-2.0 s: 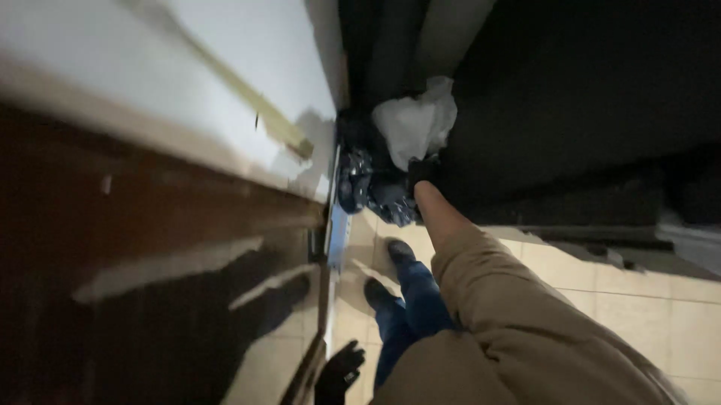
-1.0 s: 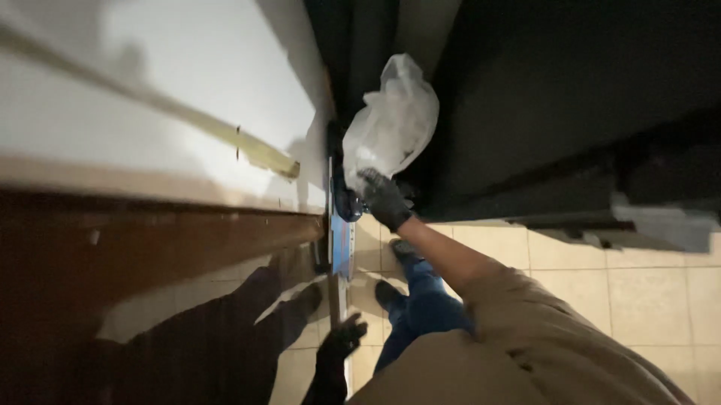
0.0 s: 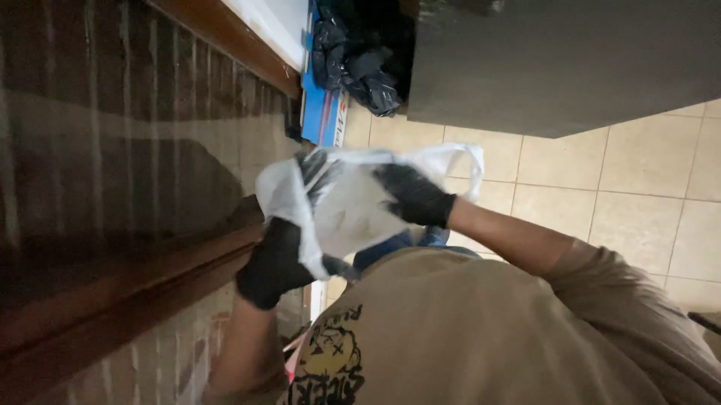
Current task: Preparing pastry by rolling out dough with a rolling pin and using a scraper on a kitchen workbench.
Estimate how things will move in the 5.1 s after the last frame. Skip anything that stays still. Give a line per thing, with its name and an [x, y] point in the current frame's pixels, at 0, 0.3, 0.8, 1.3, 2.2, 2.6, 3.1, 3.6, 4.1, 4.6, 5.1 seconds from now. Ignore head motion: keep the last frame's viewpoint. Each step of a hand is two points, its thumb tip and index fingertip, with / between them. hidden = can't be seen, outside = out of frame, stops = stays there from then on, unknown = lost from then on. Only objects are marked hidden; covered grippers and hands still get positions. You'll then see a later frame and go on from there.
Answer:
translucent white plastic bag: [355, 205] [405, 228] [463, 269] [439, 217] [477, 263] [439, 234] [413, 251] [431, 229] [377, 141] outside outside
white plastic carrier bag: hidden hidden hidden [434, 240] [475, 152] [480, 167] [512, 135] [614, 164] [573, 214] [512, 186] [487, 160]
left hand: [357, 259]/[306, 144] [412, 335]/[363, 220] [455, 375]/[447, 271] [459, 388]/[419, 263] [426, 254]/[412, 206] [330, 192]/[329, 171] [318, 203]/[337, 176] [406, 254]/[373, 198] [324, 89]/[320, 74] outside [328, 19]/[330, 15]
right hand: [386, 204]/[374, 171] [470, 231]/[462, 191] [422, 252]/[417, 235] [462, 206]/[449, 191] [506, 189]/[497, 180] [665, 177]/[637, 147] [704, 156]/[694, 155] [707, 152]/[698, 160] [609, 204]/[602, 202] [561, 183]/[555, 187] [532, 185]/[527, 189]

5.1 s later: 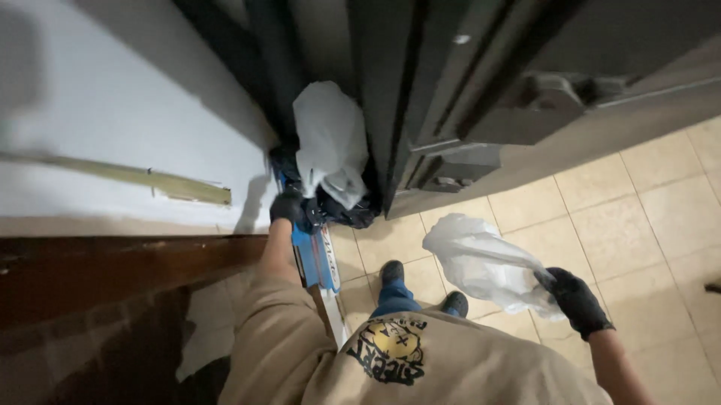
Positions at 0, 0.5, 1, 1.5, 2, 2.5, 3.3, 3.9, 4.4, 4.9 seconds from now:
white plastic carrier bag: [490, 264] [537, 278] [632, 339] outside outside outside outside outside outside outside
left hand: [304, 194]/[304, 188] [450, 263]/[452, 258] [559, 297]/[576, 260] [680, 236]/[678, 237] outside outside outside outside outside outside
right hand: [540, 277]/[536, 279] [599, 291]/[592, 263] outside outside outside outside outside outside outside outside

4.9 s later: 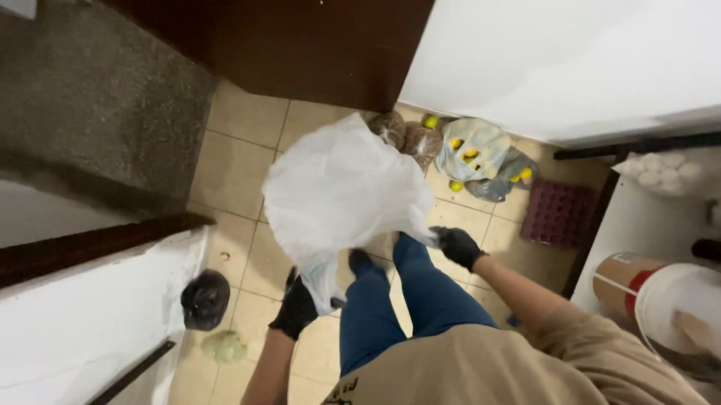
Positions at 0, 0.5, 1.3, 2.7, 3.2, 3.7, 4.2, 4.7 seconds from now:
white plastic carrier bag: [344, 194] [332, 181] [321, 171] [307, 180] [315, 200] [317, 173] [336, 174] [337, 168]
clear bag of brown grains: [386, 128] [386, 128] [393, 133] [355, 196] [317, 181] [362, 164] hidden hidden
left hand: [340, 288]/[329, 250] [353, 223]/[350, 203] [336, 185]/[320, 171] [322, 202]/[328, 198] [337, 232]/[341, 225] [299, 213]/[310, 202] [322, 214]/[312, 204] [325, 209]/[333, 206]
right hand: [443, 240]/[431, 229] [417, 149]/[427, 134] [393, 133]/[400, 135] [361, 185]/[355, 189] [344, 185]/[335, 183] [353, 196]/[344, 193] [371, 199]/[362, 196] [418, 139]/[425, 140]

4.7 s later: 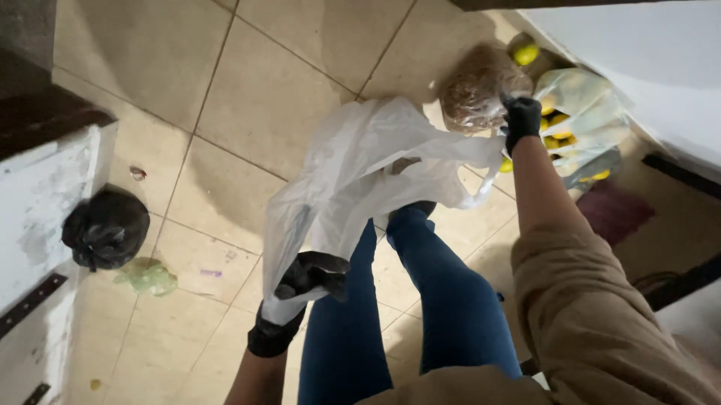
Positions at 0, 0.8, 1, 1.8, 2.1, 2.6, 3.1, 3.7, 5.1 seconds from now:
white plastic carrier bag: [360, 169] [362, 174] [356, 173] [352, 171] [330, 166] [346, 164] [326, 168] [334, 213] [378, 238]
clear bag of brown grains: [484, 90] [523, 83] [554, 121] [393, 216] [369, 166] [385, 161] [365, 182] [312, 236] [371, 271]
left hand: [314, 288]/[333, 258] [332, 304]/[336, 257] [337, 294]/[332, 236] [344, 299]/[346, 266] [331, 283]/[355, 270] [360, 313]/[369, 297] [308, 291]/[306, 248] [286, 300]/[277, 250] [310, 311]/[332, 309]
right hand: [509, 87]/[518, 93] [578, 114]/[570, 114] [575, 172]/[560, 168] [415, 224]/[403, 212] [388, 176]/[378, 171] [368, 178]/[366, 181] [350, 183]/[345, 176] [475, 169]/[474, 166] [522, 237]/[504, 232]

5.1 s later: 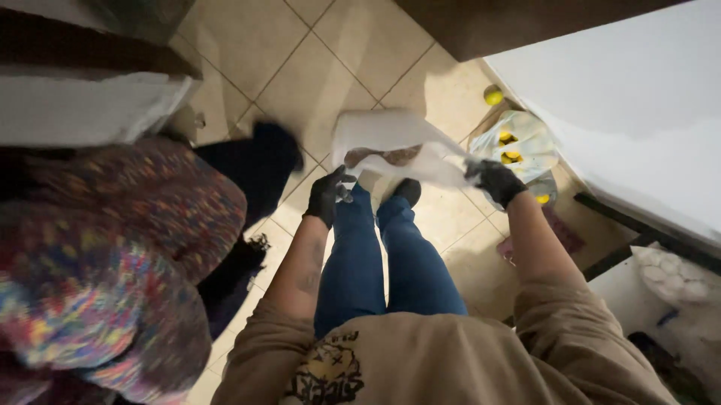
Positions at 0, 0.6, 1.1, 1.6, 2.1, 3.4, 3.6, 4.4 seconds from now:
white plastic carrier bag: [389, 146] [487, 199] [668, 389] outside outside outside outside outside
left hand: [344, 169]/[354, 179] [459, 246]/[447, 257] [454, 231]/[487, 217] outside outside outside outside outside
right hand: [472, 170]/[463, 170] [511, 257]/[492, 238] [649, 367]/[613, 337] outside outside outside outside outside

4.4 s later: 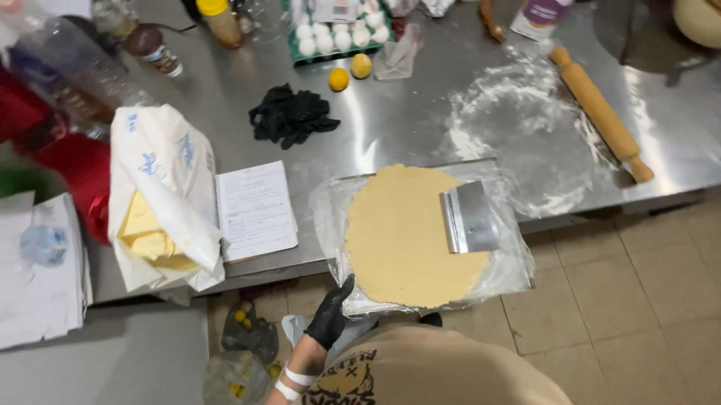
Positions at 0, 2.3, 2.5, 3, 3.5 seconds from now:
white plastic carrier bag: [344, 334] [391, 320] [392, 358] [393, 391] outside
plastic-lined tray with rolled dough and scraper: [417, 236] [406, 207] stops
left hand: [350, 283]/[358, 276] [399, 343]/[414, 326] [414, 339]/[430, 320] [435, 381]/[451, 357] outside
right hand: [553, 331]/[533, 339] [599, 352]/[576, 333] outside/[696, 377] outside outside

